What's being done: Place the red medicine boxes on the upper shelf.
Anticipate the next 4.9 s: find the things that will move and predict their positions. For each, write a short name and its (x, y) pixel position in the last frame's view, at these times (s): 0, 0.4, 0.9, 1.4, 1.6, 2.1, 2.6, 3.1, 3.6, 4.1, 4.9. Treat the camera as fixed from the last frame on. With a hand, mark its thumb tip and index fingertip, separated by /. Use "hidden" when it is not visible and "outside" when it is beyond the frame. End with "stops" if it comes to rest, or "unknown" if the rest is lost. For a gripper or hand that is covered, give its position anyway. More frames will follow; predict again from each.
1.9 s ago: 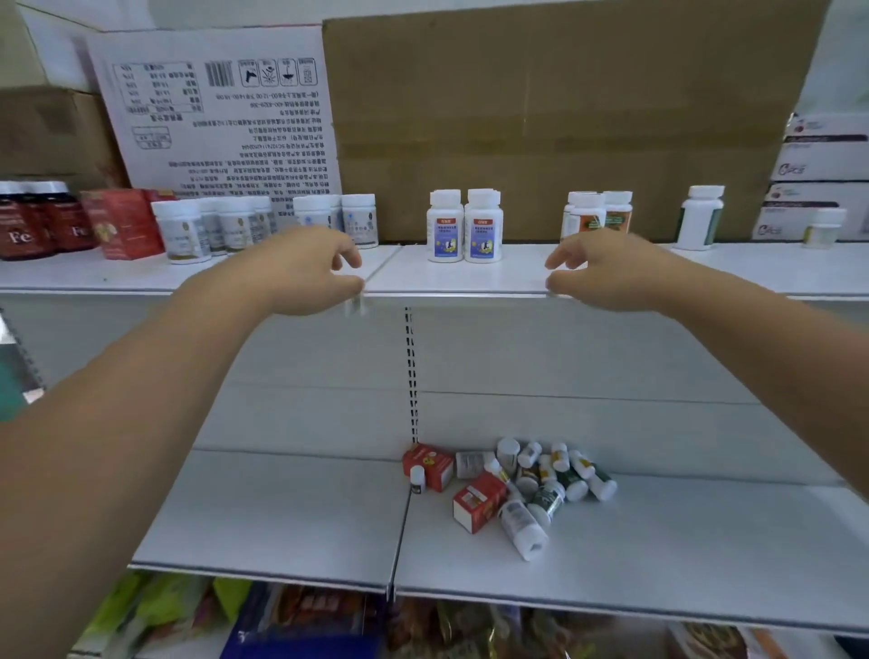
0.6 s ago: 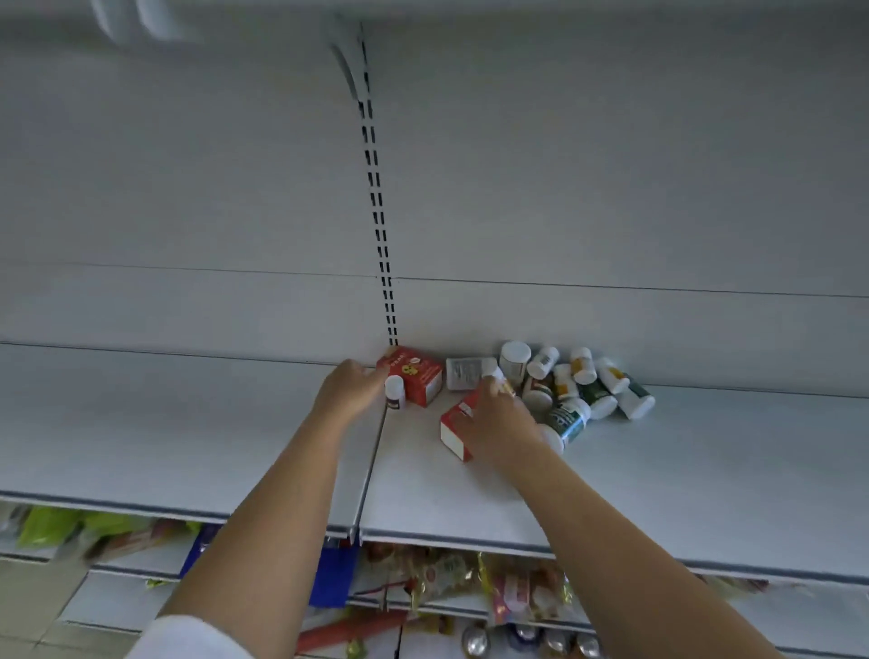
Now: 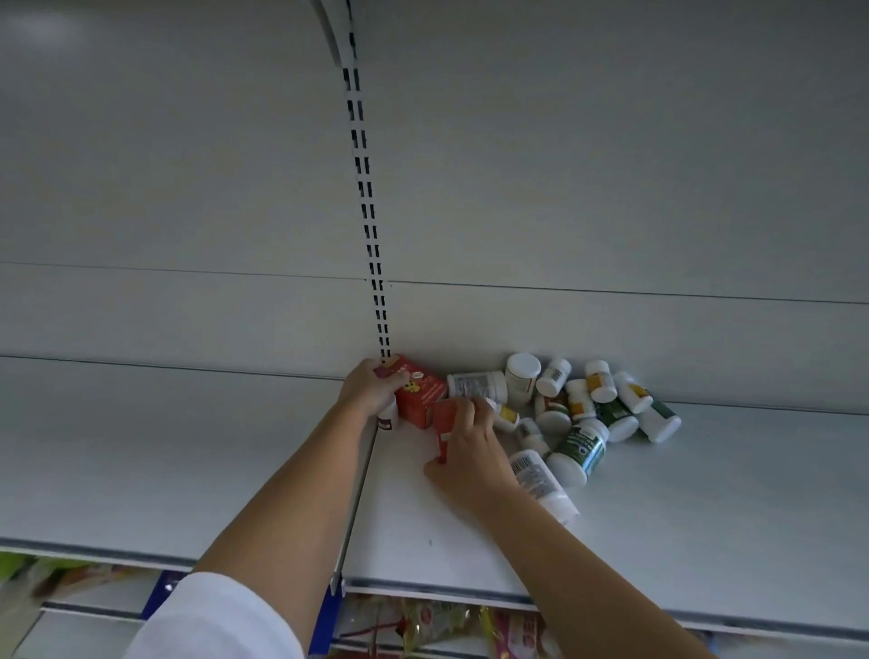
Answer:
red medicine box: (413, 390) (385, 353) (357, 408) hidden hidden hidden hidden outside outside outside outside
red medicine box: (449, 424) (448, 414) (512, 450) hidden hidden hidden hidden outside outside outside outside
left hand: (407, 372)/(388, 372) (382, 336)/(346, 330) (355, 334)/(375, 347) unknown
right hand: (437, 461)/(453, 408) (430, 425)/(457, 399) (498, 409)/(515, 385) unknown

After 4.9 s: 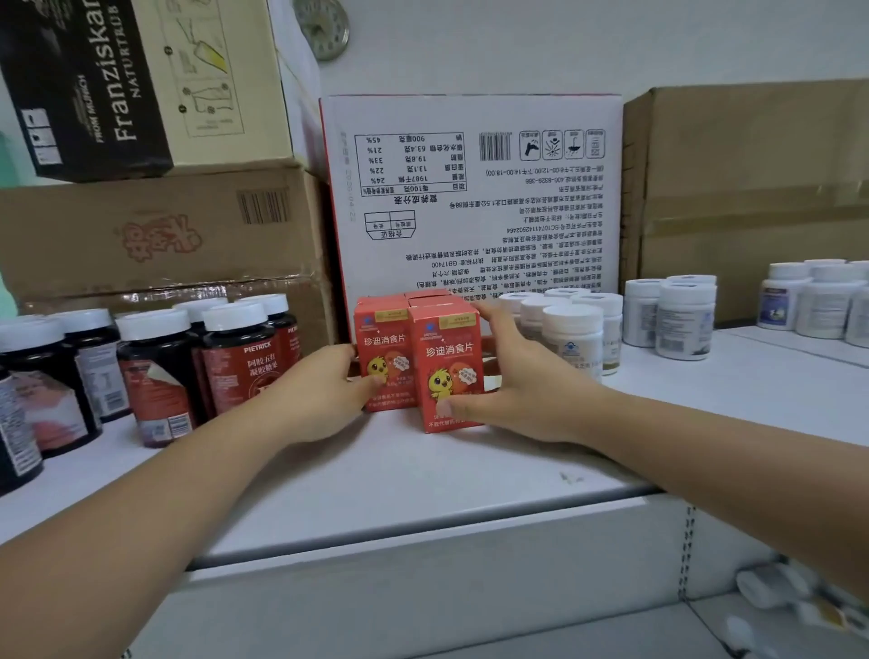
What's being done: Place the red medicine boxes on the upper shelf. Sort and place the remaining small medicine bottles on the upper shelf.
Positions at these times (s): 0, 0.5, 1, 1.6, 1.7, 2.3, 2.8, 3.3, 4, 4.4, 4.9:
wide white jar with grey label: outside outside outside outside outside outside (741, 624) outside outside outside outside
left hand: (385, 373)/(389, 379) (379, 416)/(371, 409) (679, 534)/(568, 480) outside outside outside outside/(858, 604) outside outside outside outside
right hand: (438, 406)/(458, 303) (483, 414)/(493, 361) outside outside outside outside outside outside outside outside outside

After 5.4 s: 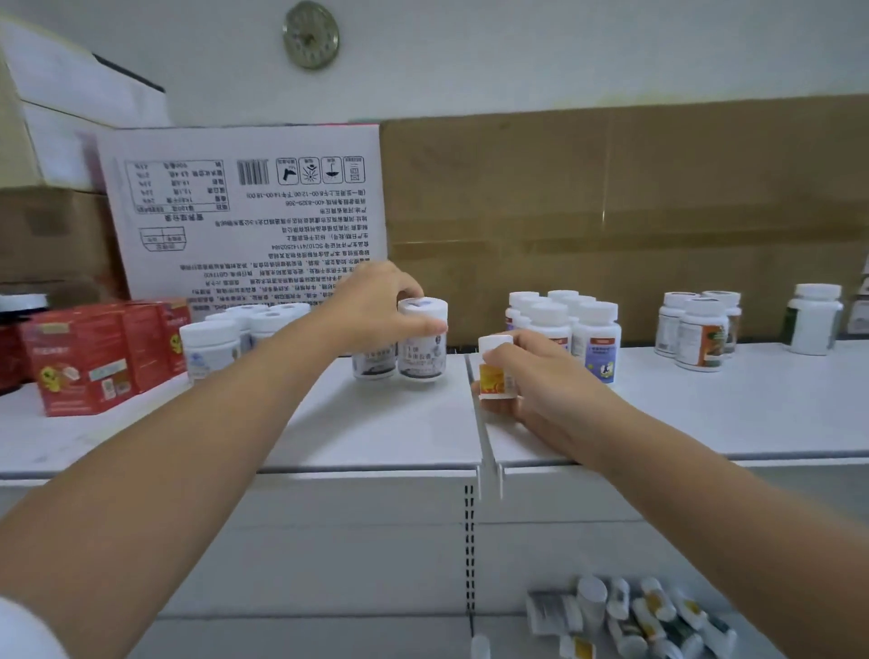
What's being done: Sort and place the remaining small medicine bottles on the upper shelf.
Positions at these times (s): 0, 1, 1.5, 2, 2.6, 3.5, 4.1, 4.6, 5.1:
small yellow-label bottle: (497, 368) (644, 367) outside outside outside outside stops
left hand: (444, 320)/(424, 305) (543, 403)/(545, 386) outside outside outside outside outside outside outside/(459, 625)
right hand: (481, 354)/(475, 354) (634, 351)/(618, 344) outside outside outside outside outside outside (585, 655)/(576, 629)

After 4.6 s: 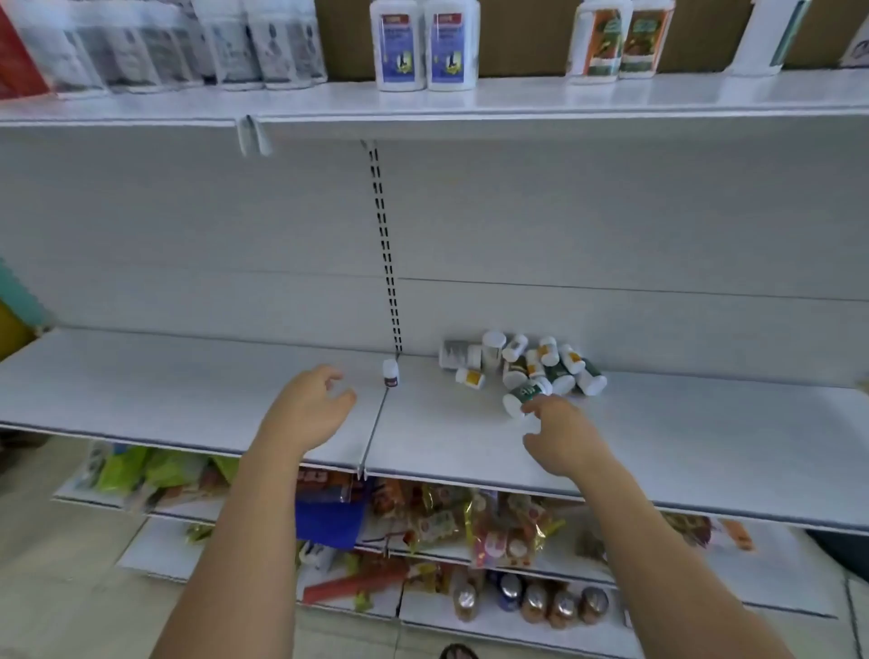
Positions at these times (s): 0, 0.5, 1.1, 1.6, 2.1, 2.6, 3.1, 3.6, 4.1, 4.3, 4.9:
small brown-label bottle: (391, 372) (389, 367) (410, 357) (501, 249) outside outside outside outside outside outside outside
small yellow-label bottle: (470, 378) (461, 372) (476, 361) (655, 270) outside outside outside stops
left hand: (351, 392)/(341, 374) (403, 372)/(375, 352) (414, 349)/(418, 348) (520, 225)/(525, 219) outside outside outside outside outside outside outside
right hand: (527, 434)/(521, 403) (467, 377)/(469, 363) (470, 346)/(464, 346) (667, 232)/(604, 230) outside outside outside outside outside outside outside

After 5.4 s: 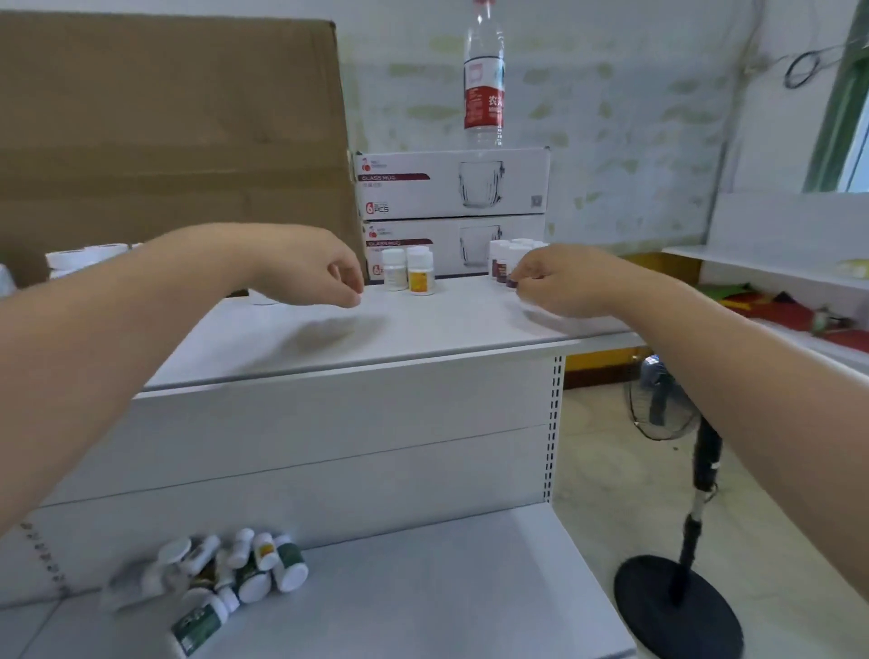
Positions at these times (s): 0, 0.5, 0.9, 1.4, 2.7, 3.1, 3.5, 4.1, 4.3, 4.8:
wide white jar with grey label: (136, 584) (136, 584) (136, 584) (136, 584) outside outside outside (6, 269) (112, 266) (181, 287)
green-label bottle: (202, 624) (202, 624) (202, 624) (202, 624) (2, 657) outside outside (178, 225) (256, 247) (300, 267)
left hand: (363, 298)/(363, 297) outside outside outside outside outside outside (32, 241)/(51, 231) (139, 246)/(142, 234) (193, 271)/(195, 253)
right hand: (517, 283)/(510, 287) (122, 368)/(145, 338) outside outside/(141, 653) outside/(2, 625) outside outside (149, 236)/(192, 202) (249, 260)/(258, 234) (296, 276)/(319, 248)

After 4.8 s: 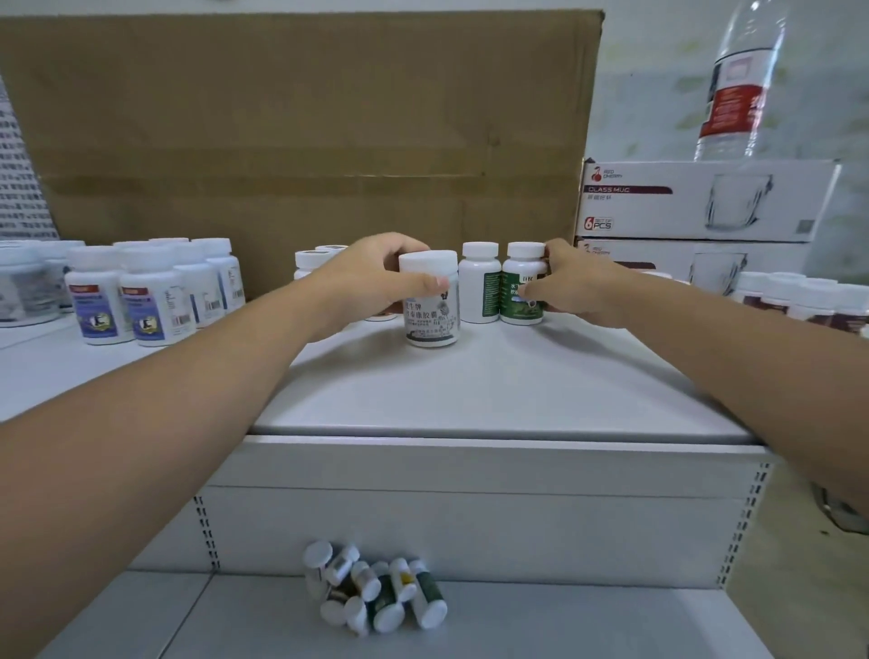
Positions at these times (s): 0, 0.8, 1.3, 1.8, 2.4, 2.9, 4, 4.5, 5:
wide white jar with grey label: (430, 299) outside outside outside outside stops
white bottle with orange-edged label: (318, 568) (318, 568) (318, 568) (318, 568) (318, 568) (318, 568) (318, 568) (299, 586) outside
small yellow-label bottle: (403, 579) (403, 579) (403, 579) (403, 579) (403, 579) (403, 579) hidden (367, 564) (304, 647)
left hand: (443, 282)/(436, 262) outside/(21, 215) outside outside outside outside (297, 575)/(294, 533) (297, 581)/(282, 560) outside
right hand: (518, 294)/(534, 263) (131, 366)/(147, 340) outside outside outside (61, 408)/(103, 380) (364, 591)/(375, 576) (361, 579)/(371, 560) (301, 631)/(285, 623)

